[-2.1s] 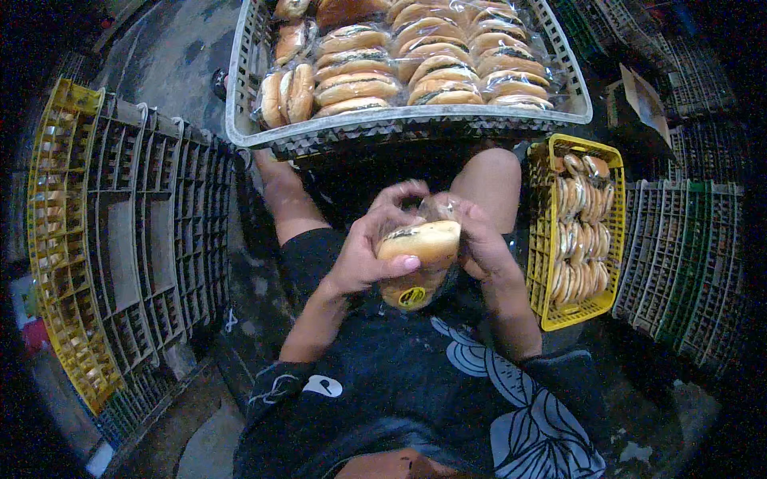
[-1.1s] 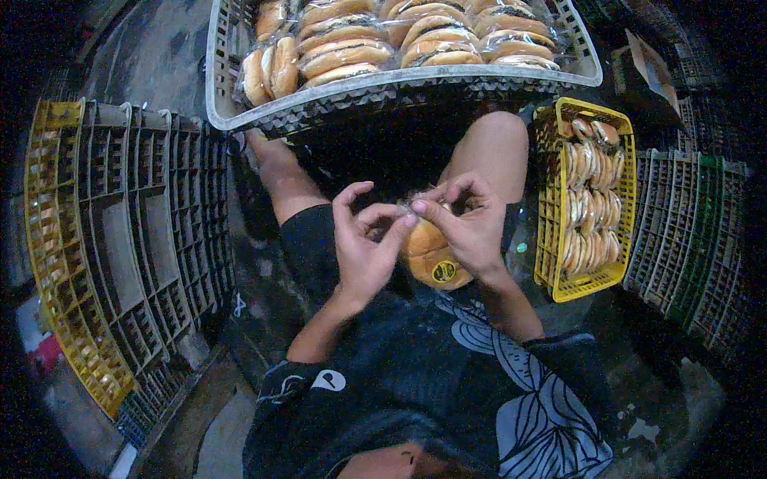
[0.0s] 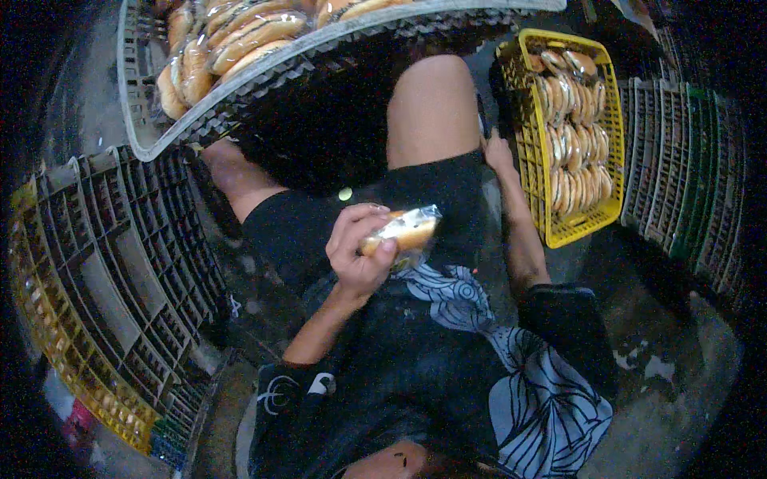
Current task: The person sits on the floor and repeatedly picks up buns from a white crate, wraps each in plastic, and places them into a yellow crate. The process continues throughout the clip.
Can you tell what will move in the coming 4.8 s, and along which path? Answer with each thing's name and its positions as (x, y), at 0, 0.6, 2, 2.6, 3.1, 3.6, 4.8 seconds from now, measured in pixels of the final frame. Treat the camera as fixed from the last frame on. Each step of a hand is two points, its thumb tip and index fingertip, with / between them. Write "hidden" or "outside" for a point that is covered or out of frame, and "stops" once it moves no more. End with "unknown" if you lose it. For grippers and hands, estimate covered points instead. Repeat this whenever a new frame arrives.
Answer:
filled bun in clear plastic bag: (401, 235) (392, 202) outside stops
filled bun in clear plastic bag: hidden hidden outside (382, 183) (372, 201) (363, 216) (371, 250)
left hand: (393, 236)/(385, 221) (382, 224)/(367, 197) outside (372, 221)/(326, 148) (318, 207)/(328, 148) (341, 229)/(321, 153) (354, 226)/(359, 231)
right hand: (487, 138)/(499, 129) (491, 183)/(481, 187) (444, 109)/(410, 107) (420, 145)/(414, 139) (428, 123)/(404, 148) (360, 173)/(350, 149) (372, 244)/(366, 226)

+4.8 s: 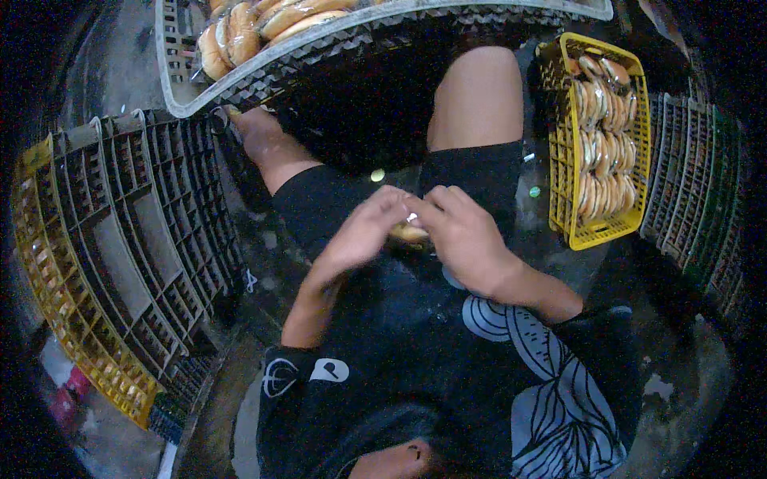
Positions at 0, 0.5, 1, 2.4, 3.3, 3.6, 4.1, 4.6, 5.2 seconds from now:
filled bun in clear plastic bag: (410, 230) (471, 193) (437, 172) outside stops
filled bun in clear plastic bag: outside outside outside outside (466, 153) (430, 210) (430, 213) (417, 218) (471, 191)
left hand: (400, 202)/(402, 208) (444, 150)/(452, 153) (389, 130)/(403, 130) outside (416, 184)/(373, 104) (418, 199)/(425, 140) (422, 161)/(422, 158) (401, 185)/(394, 174) (452, 171)/(454, 166)
right hand: (419, 221)/(414, 202) (512, 129)/(532, 121) (532, 173)/(536, 179) outside (511, 127)/(502, 137) (456, 131)/(439, 140) (437, 154)/(428, 143) (420, 182)/(415, 174) (494, 160)/(515, 132)

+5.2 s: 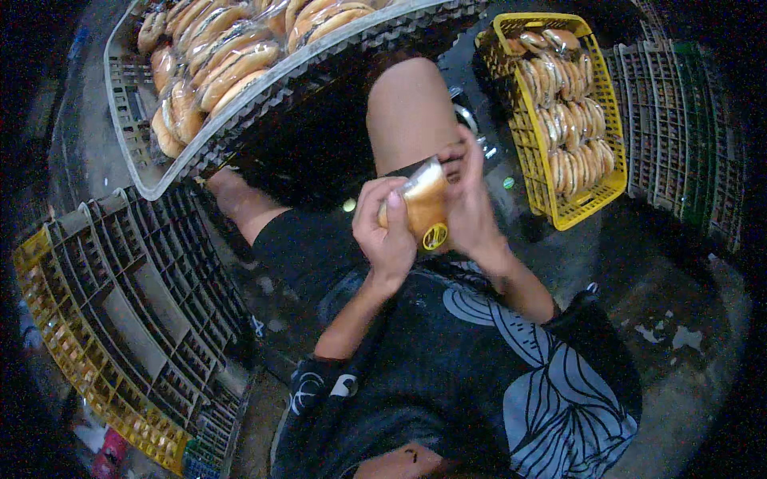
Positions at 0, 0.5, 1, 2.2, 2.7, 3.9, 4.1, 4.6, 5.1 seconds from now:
filled bun in clear plastic bag: (424, 208) (390, 193) (390, 179) outside stops
filled bun in clear plastic bag: (330, 22) (330, 22) (330, 22) (330, 22) (330, 22) (358, 235) (362, 245) (383, 244) (379, 241)
left hand: (394, 196)/(398, 190) (349, 177)/(354, 174) (380, 193)/(367, 173) (143, 74)/(136, 56) (319, 141)/(305, 111) (332, 215)/(312, 187) (310, 204)/(298, 182) (343, 204)/(326, 186) (365, 219)/(372, 214)
right hand: (436, 175)/(458, 139) (498, 167)/(506, 164) (388, 157)/(379, 145) outside outside (352, 157)/(342, 159) (333, 189)/(325, 177) (345, 191)/(344, 182) (393, 228)/(383, 206)

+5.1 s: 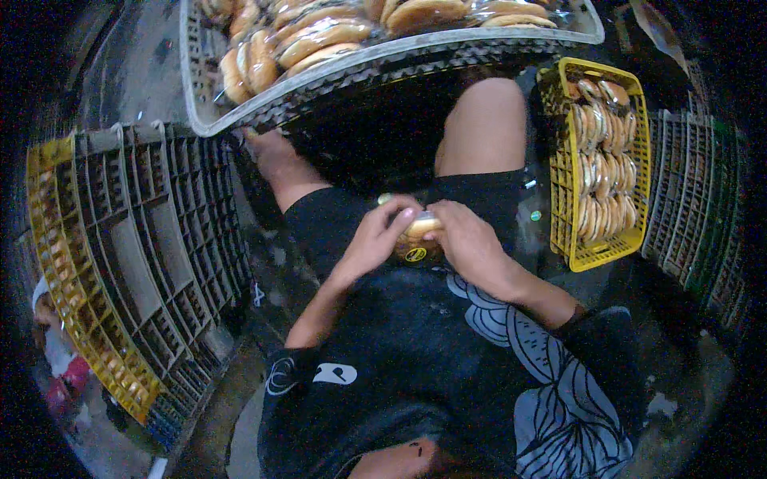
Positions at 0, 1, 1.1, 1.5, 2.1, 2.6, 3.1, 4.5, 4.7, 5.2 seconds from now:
filled bun in clear plastic bag: (418, 237) (443, 180) (459, 181) (433, 169) (391, 15) stops
filled bun in clear plastic bag: (425, 13) (425, 13) (425, 13) (425, 13) (425, 13) outside (404, 160) (431, 242) (416, 241) (435, 238)
left hand: (410, 213)/(416, 211) (426, 177)/(422, 164) (447, 187)/(441, 172) (417, 154)/(413, 145) (380, 49)/(349, 13) (289, 25)/(277, 29) (395, 197)/(380, 125) (401, 197)/(392, 194) (404, 223)/(402, 216) (426, 217)/(433, 212)
right hand: (436, 227)/(431, 204) (535, 180)/(525, 172) (505, 182)/(487, 166) (433, 125)/(417, 121) outside outside (452, 151)/(440, 145) (412, 187)/(415, 176) (426, 221)/(418, 211) (445, 235)/(460, 197)

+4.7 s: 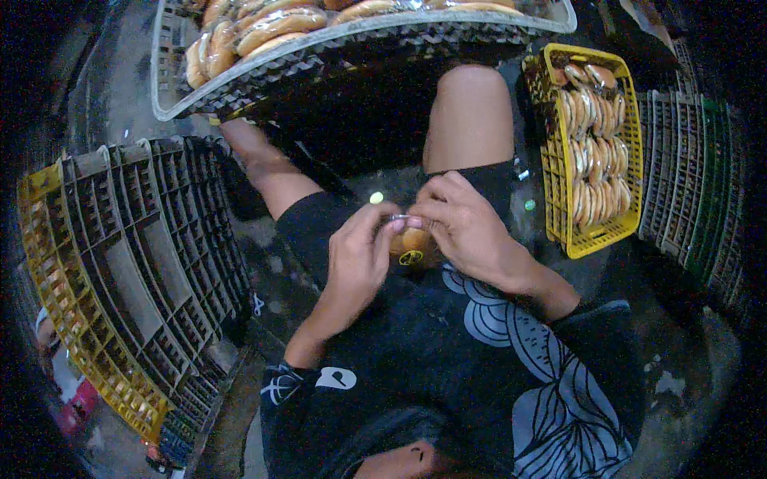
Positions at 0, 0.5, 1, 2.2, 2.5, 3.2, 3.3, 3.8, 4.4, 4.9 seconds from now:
filled bun in clear plastic bag: (411, 243) (430, 238) (449, 211) (396, 3) outside stops
filled bun in clear plastic bag: outside outside outside outside outside (441, 123) (432, 154) (414, 221) (413, 229) (394, 230)
left hand: (397, 225)/(395, 219) (419, 218)/(426, 212) (408, 176)/(420, 176) outside outside (446, 164)/(422, 115) (446, 201)/(425, 146) (400, 214)/(396, 144) (401, 178)/(403, 171) (383, 213)/(380, 203)
right hand: (420, 222)/(411, 212) (441, 234)/(454, 195) (517, 168)/(523, 168) (460, 54)/(459, 38) outside (479, 97)/(470, 92) (479, 130)/(471, 128) (435, 158)/(428, 172) (413, 180)/(401, 161) (403, 207)/(401, 198)

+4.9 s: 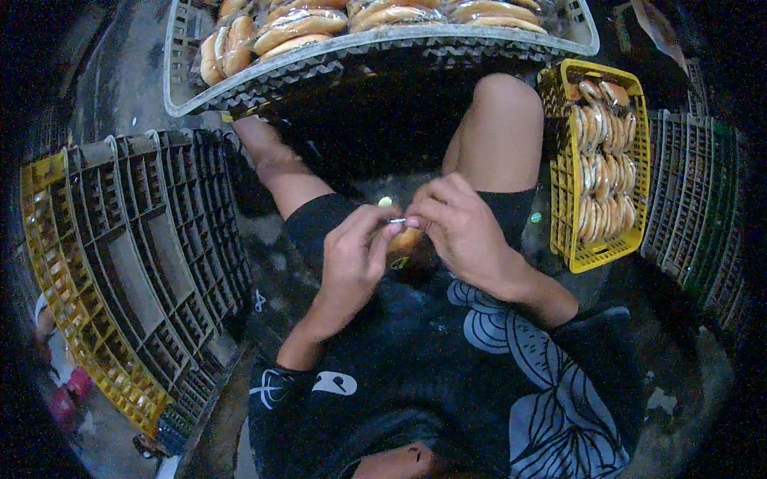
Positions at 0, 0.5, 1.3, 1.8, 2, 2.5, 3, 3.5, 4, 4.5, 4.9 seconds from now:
filled bun in clear plastic bag: (406, 243) (425, 229) (419, 199) (424, 191) (403, 111) outside outside outside outside outside hidden
filled bun in clear plastic bag: outside outside outside outside outside outside outside (450, 203) (431, 237) (439, 249) (416, 264)
left hand: (397, 226)/(394, 216) (434, 229)/(433, 216) (381, 177)/(387, 173) (422, 184)/(413, 169) (385, 76)/(379, 83) outside outside (439, 223)/(418, 147) (434, 223)/(430, 171) (428, 201)/(420, 181) (399, 238)/(393, 232)
right hand: (417, 222)/(416, 212) (433, 244)/(450, 191) (542, 189)/(543, 190) (410, 159)/(406, 156) (408, 116)/(402, 105) outside outside (497, 159)/(494, 159) (452, 178)/(437, 164) (438, 199)/(437, 185) (415, 240)/(408, 226)

